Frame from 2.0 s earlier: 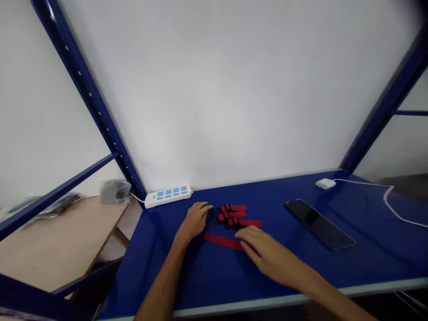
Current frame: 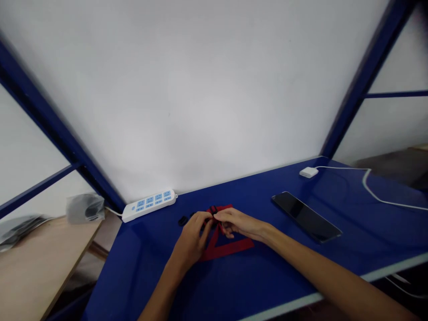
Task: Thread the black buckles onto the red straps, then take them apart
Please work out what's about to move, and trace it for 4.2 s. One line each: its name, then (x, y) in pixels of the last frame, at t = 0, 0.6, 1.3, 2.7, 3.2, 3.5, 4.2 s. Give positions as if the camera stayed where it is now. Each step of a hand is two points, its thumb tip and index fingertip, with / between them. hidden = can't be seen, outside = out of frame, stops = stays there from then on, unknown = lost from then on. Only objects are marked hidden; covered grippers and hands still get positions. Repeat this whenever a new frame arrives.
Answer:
red strap: (216, 227) (217, 223) (213, 220) (210, 227) (212, 217) (214, 207) (218, 247)
black buckle: (213, 217) (213, 219) (215, 219) (207, 231) (202, 219) (191, 217) (188, 218)
left hand: (211, 222)/(215, 220) (207, 221)/(211, 220) (203, 221)/(208, 221) (223, 234)/(220, 213) (211, 222)/(211, 213) (199, 218)/(201, 212) (190, 222)/(193, 210)
right hand: (213, 215)/(219, 226) (214, 217)/(219, 227) (215, 216)/(222, 228) (213, 226)/(214, 228) (218, 213)/(224, 219) (228, 196)/(238, 202) (204, 225)/(218, 233)

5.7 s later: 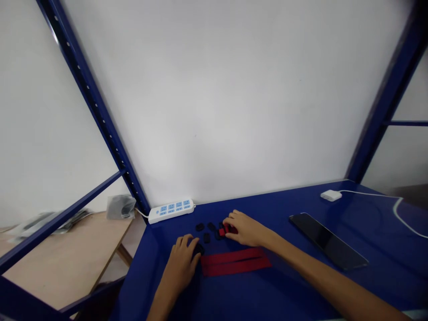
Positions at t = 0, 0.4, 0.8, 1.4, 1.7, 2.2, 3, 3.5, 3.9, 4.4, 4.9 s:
red strap: (223, 232) (228, 231) (229, 221) (234, 229) (234, 230) (229, 227) (229, 224) (226, 220) (228, 223) (225, 218) (229, 229)
black buckle: (219, 235) (222, 234) (226, 222) (228, 222) (229, 224) (228, 223) (228, 221) (228, 220) (232, 220) (227, 218) (229, 222)
left hand: (197, 250)/(201, 239) (205, 234)/(207, 226) (222, 216)/(225, 216) (228, 226)/(231, 225) (226, 225)/(228, 224) (227, 227)/(228, 226) (222, 223)/(226, 224) (214, 218)/(217, 219) (218, 221)/(220, 224) (215, 219)/(214, 223) (225, 220)/(228, 218)
right hand: (227, 233)/(226, 228) (230, 237)/(228, 230) (229, 220)/(230, 225) (228, 220)/(233, 229) (228, 220)/(229, 229) (228, 222)/(229, 231) (229, 221)/(229, 230) (231, 223)/(233, 230) (235, 227)/(239, 234) (234, 220)/(237, 230) (233, 223)/(233, 225)

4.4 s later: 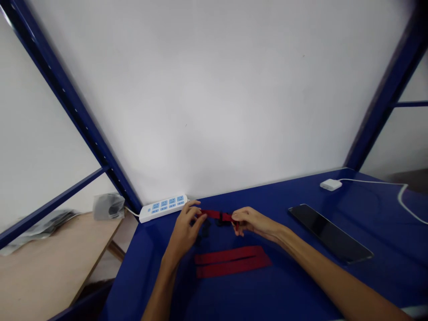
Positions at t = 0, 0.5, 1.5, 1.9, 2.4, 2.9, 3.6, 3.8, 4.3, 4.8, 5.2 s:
red strap: (219, 216) (224, 228) (226, 211) (254, 194) (236, 242) (220, 243) (229, 245) stops
red strap: (225, 220) (225, 220) (225, 220) (225, 220) (225, 220) (225, 220) (225, 220) (219, 223) (215, 225) (217, 229) (220, 230)
black buckle: (221, 217) (223, 223) (212, 217) (202, 225) (200, 225) (197, 229) (197, 229) (197, 229) hidden hidden hidden
left hand: (209, 217)/(208, 221) (219, 219)/(223, 215) (217, 224)/(215, 213) (205, 221)/(203, 216) (200, 223)/(200, 215) (198, 237)/(192, 218) (196, 221)/(192, 211) (200, 225)/(200, 216) (222, 224)/(220, 213) (220, 225)/(223, 223) (222, 224)/(223, 226)
right hand: (229, 217)/(233, 227) (229, 221)/(229, 223) (235, 201)/(244, 209) (267, 181)/(278, 190) (225, 217)/(228, 229) (222, 242)/(225, 244) (228, 222)/(223, 210) (226, 222)/(223, 214) (223, 215)/(224, 221) (223, 218)/(227, 228) (223, 219)/(224, 229)

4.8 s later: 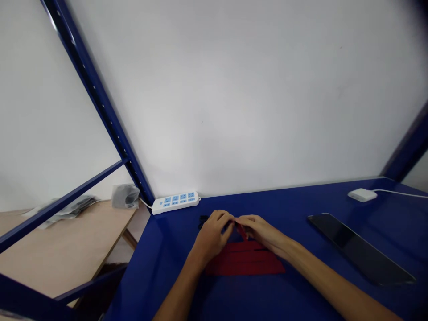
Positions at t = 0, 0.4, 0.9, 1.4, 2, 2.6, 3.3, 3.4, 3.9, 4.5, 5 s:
red strap: (239, 226) (241, 228) (246, 223) (239, 215) (238, 222) (230, 220) (245, 209) (244, 205) (283, 186) (272, 189) (244, 223)
black buckle: (235, 222) (236, 223) (236, 220) (233, 221) (228, 223) (222, 220) (220, 217) (217, 215) (222, 223) (222, 226) (224, 230)
small black slider buckle: hidden hidden hidden hidden hidden hidden hidden hidden (279, 209) (244, 233) (244, 233)
left hand: (233, 224)/(236, 223) (234, 224)/(236, 226) (233, 222)/(235, 220) (223, 213)/(222, 215) (241, 233)/(237, 213) (232, 225)/(231, 216) (226, 221)/(225, 213) (224, 220)/(223, 213) (229, 229)/(228, 212) (227, 230)/(226, 222) (232, 266)/(237, 250)
right hand: (235, 218)/(239, 229) (235, 219)/(236, 229) (237, 216)/(239, 227) (240, 214)/(240, 224) (237, 226)/(241, 231) (242, 214)/(252, 227) (255, 197)/(265, 209) (260, 193)/(269, 205) (290, 182)/(299, 192) (284, 183)/(293, 197) (241, 212)/(252, 226)

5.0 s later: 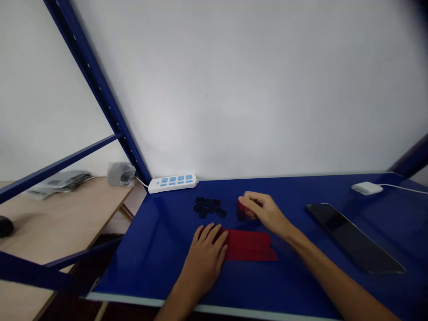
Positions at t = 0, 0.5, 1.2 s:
red strap: (243, 208) (226, 226) (226, 230)
left hand: (224, 246)/(231, 232) (210, 250)/(215, 241) (208, 255)/(212, 235)
right hand: (241, 197)/(250, 211) (248, 226)/(236, 221) (247, 229)/(237, 218)

